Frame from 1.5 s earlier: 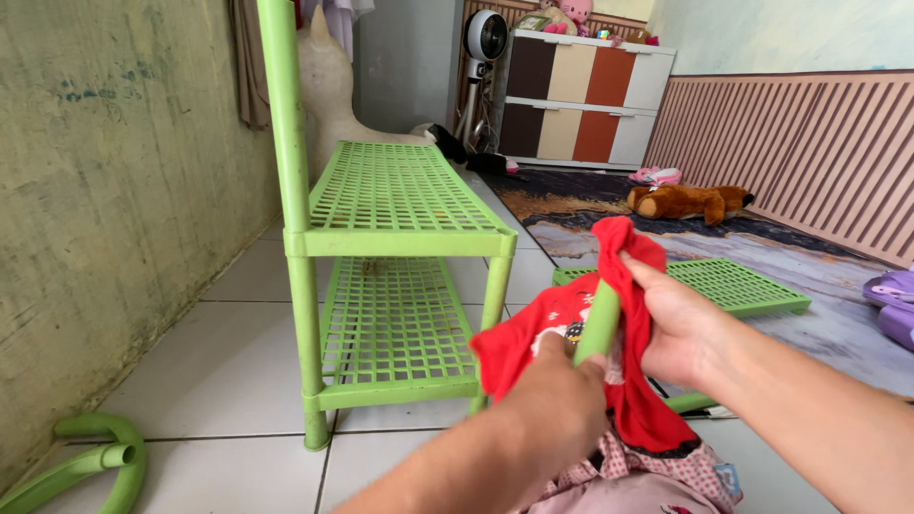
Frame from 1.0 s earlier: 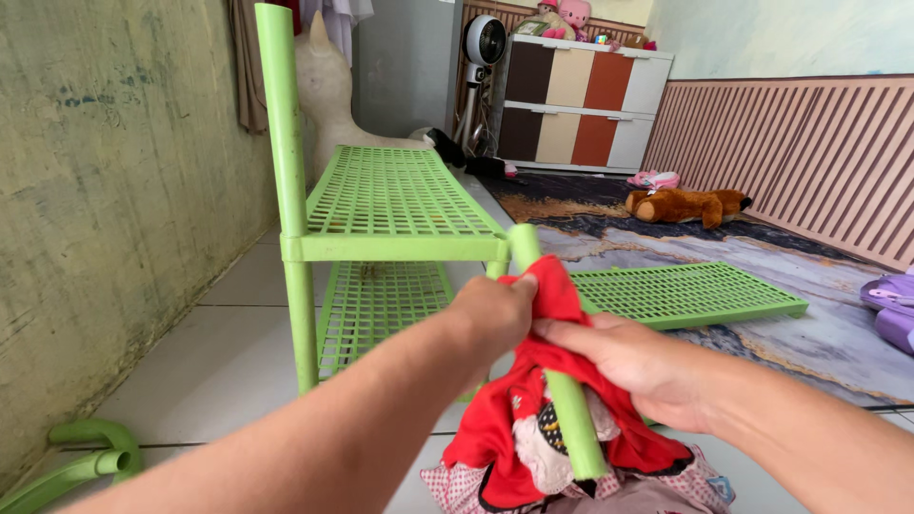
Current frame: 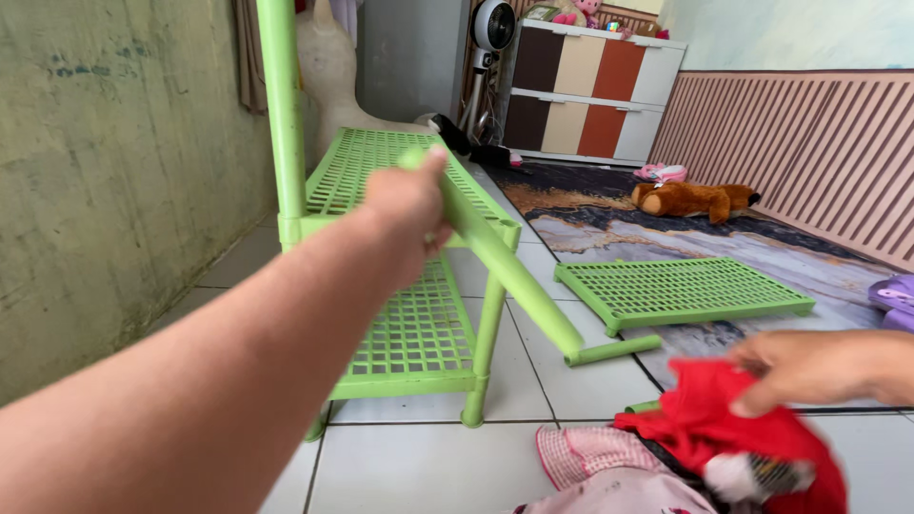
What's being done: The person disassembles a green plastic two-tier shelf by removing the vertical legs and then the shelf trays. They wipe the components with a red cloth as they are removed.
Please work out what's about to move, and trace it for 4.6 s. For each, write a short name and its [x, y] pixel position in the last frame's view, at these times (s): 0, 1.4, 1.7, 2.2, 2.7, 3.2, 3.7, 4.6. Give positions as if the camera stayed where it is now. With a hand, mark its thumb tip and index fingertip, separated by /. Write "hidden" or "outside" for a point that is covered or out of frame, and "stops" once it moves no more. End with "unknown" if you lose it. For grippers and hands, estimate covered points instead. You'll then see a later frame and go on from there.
red cloth with pink checked frills: [707, 435] [636, 448] stops
green plastic leg tube: [497, 257] [577, 333] stops
green plastic leg tube: [283, 97] [418, 102] [557, 128] [545, 114] [541, 127] [561, 123] [543, 126] [544, 126]
green lattice shelf tray: [374, 174] [389, 186] [384, 187] [366, 179] [374, 171] stops
green shelf base with legs: [404, 321] [394, 325] [373, 314] [343, 299] [382, 281] stops
left hand: [437, 153]/[437, 188] [428, 280]/[407, 232] [529, 296]/[496, 234] [545, 299]/[482, 221] [551, 289]/[488, 222] [554, 300]/[500, 214] [550, 294]/[493, 214] [554, 292]/[496, 219]
right hand: [706, 378]/[693, 354] [554, 229]/[551, 242] [605, 207]/[599, 173] [499, 129]/[507, 177] [488, 161]/[529, 177] [520, 159]/[532, 186] [499, 172]/[544, 182] [502, 168]/[535, 187]

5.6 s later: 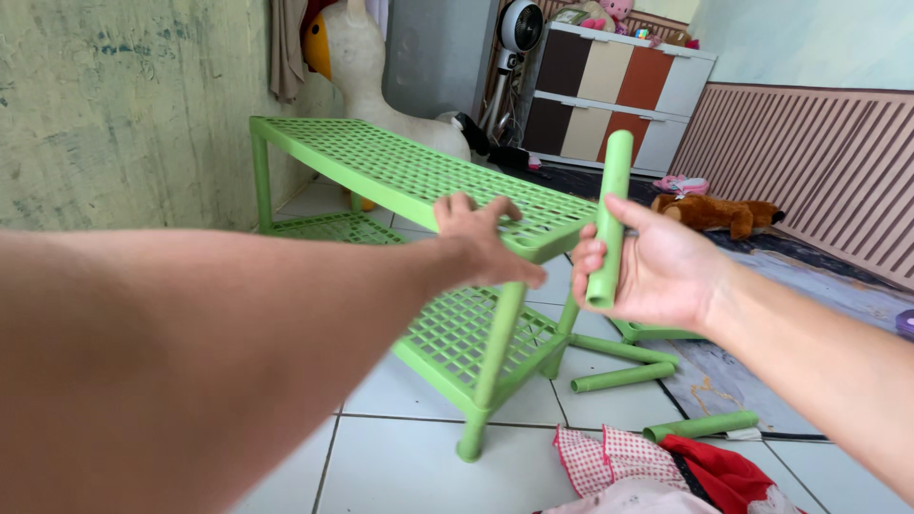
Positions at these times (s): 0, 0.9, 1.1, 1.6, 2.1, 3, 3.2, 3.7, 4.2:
red cloth with pink checked frills: [671, 467] [671, 467] [684, 465] [766, 375] [713, 382] [640, 381] [653, 376] [660, 380] [594, 401]
green plastic leg tube: [610, 218] [582, 336] [584, 336] [644, 329] [609, 351] [598, 344] [646, 350] [664, 342] [613, 253]
left hand: [535, 288]/[516, 220] [545, 342]/[572, 378] [548, 354]/[573, 382] [606, 347]/[629, 388] [584, 356]/[593, 376] [596, 351]/[584, 353] [631, 369]/[608, 354] [639, 353]/[620, 347] [584, 301]/[568, 283]
right hand: [610, 202]/[598, 235] [629, 361]/[635, 377] [702, 461]/[723, 447] [639, 342]/[642, 339] [611, 309]/[608, 307] [602, 310]/[600, 309] [649, 270]/[646, 273] [699, 290]/[676, 287] [605, 285]/[566, 302]

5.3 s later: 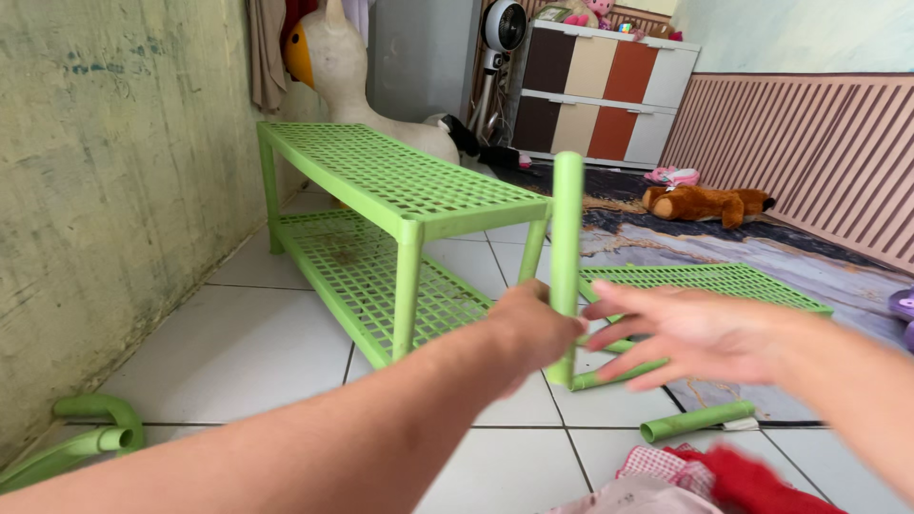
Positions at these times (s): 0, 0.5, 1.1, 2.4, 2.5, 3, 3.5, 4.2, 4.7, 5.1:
green plastic leg tube: [564, 268] [654, 395] stops
green lattice shelf tray: [393, 168] [393, 168] [404, 172] [424, 184] [425, 187] [417, 118] [394, 184] [398, 199] [455, 187] [474, 194]
green shelf base with legs: [383, 283] [383, 283] [393, 292] [417, 328] [419, 326] [408, 309] [376, 324] [374, 329] [439, 320] [456, 320]
left hand: [588, 327]/[561, 310] [451, 273]/[388, 265] [451, 286]/[423, 264] [347, 297]/[288, 272] [445, 332]/[401, 292] [508, 337]/[485, 305] [466, 355]/[456, 307] [361, 346]/[341, 289] [337, 319]/[247, 322] [353, 261]/[298, 285]
right hand: [611, 299]/[603, 326] [635, 279]/[655, 299] [480, 247]/[408, 198] [494, 298]/[515, 256] [483, 301]/[509, 264] [497, 158]/[508, 155] [481, 177]/[494, 204] [492, 195]/[488, 208] [430, 189]/[429, 219] [593, 201]/[571, 218]

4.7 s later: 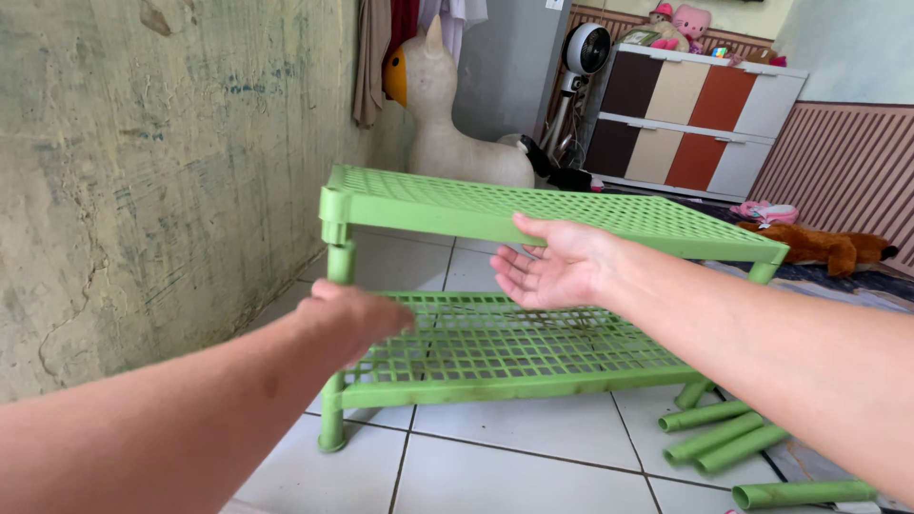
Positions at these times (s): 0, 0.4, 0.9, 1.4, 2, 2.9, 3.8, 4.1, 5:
green lattice shelf tray: [536, 214] [549, 221] [518, 212] [501, 205] [467, 205] [483, 214] [464, 216] [468, 223] [513, 186]
green shelf base with legs: [507, 340] [521, 341] [501, 327] [501, 325] [442, 317] [477, 337] [469, 366] [464, 362] [439, 317]
left hand: [410, 328]/[331, 321] [431, 275]/[378, 292] [438, 237]/[418, 260] [489, 236]/[476, 255] [679, 385]/[627, 332] [535, 333]/[524, 337] [428, 345]/[370, 331] [623, 397]/[576, 350] [509, 335]/[506, 330]
right hand: [513, 215]/[508, 243] [671, 237]/[646, 252] [687, 281]/[668, 301] [700, 291]/[707, 247] [684, 259]/[677, 284] [571, 272]/[546, 280] [632, 243]/[631, 283] [586, 256]/[570, 273] [608, 148]/[601, 165]

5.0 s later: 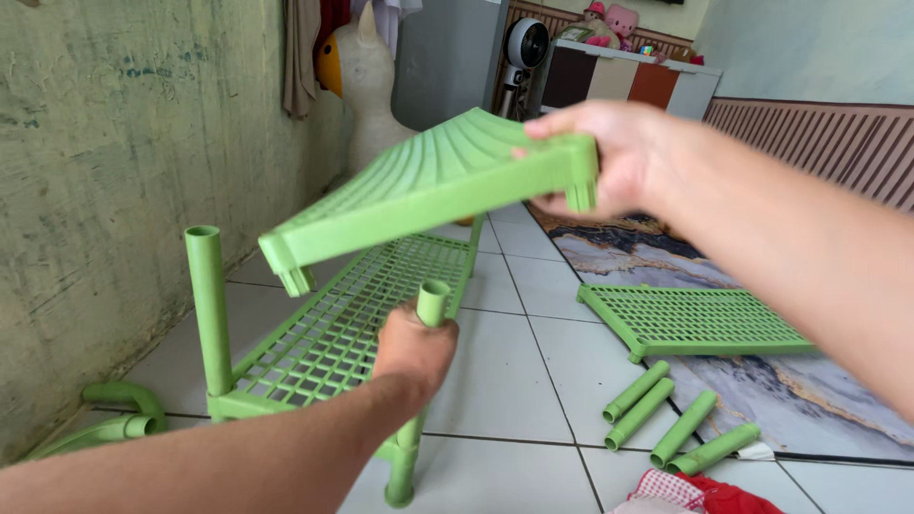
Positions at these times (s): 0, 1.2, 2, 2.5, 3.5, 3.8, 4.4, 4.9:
red cloth with pink checked frills: [700, 493] [700, 493] [665, 287] [453, 367] [377, 324] [543, 368] [466, 367] [459, 367]
green lattice shelf tray: [436, 171] [490, 364] [468, 381] [474, 387] [475, 398] [469, 370] [494, 324] [496, 342]
green shelf base with legs: [368, 314] [266, 311] stops
left hand: [445, 328]/[443, 322] [420, 381]/[408, 390] [371, 365]/[384, 374] [360, 345]/[377, 352] [360, 340]/[375, 344] [360, 299]/[366, 294] [369, 256]/[367, 247] [377, 277]/[358, 252]
right hand: [532, 131]/[527, 150] [647, 417]/[654, 439] [728, 246]/[720, 236] [459, 299]/[482, 254] [403, 336]/[381, 298] [517, 344]/[517, 312] [495, 412]/[487, 355] [441, 324]/[435, 288]

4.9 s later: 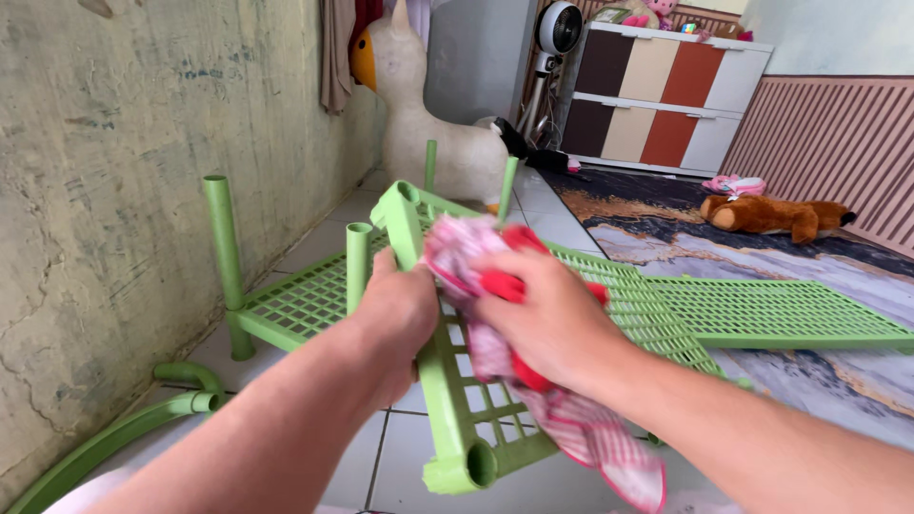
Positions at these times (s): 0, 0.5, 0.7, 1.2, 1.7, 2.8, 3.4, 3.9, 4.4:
red cloth with pink checked frills: [521, 336] [620, 380] [548, 333] [637, 379] [670, 291] [731, 204] [476, 294] [549, 323] [556, 296]
green lattice shelf tray: [543, 328] [489, 296] [491, 275] [447, 251] [594, 180] [511, 296] [547, 353] [506, 336] [503, 324]
left hand: [430, 263]/[411, 240] [381, 183]/[341, 184] [398, 165]/[350, 159] [331, 60]/[304, 69] [610, 95]/[586, 23] [416, 195]/[434, 224] [402, 192]/[393, 220] [374, 187]/[398, 229] [396, 174]/[407, 206]
right hand: [488, 310]/[482, 277] [578, 326]/[586, 310] [516, 292]/[523, 267] [608, 313]/[620, 312] [780, 242]/[735, 249] [774, 111]/[753, 127] [475, 315]/[466, 262] [532, 298]/[532, 262] [552, 275]/[538, 248]

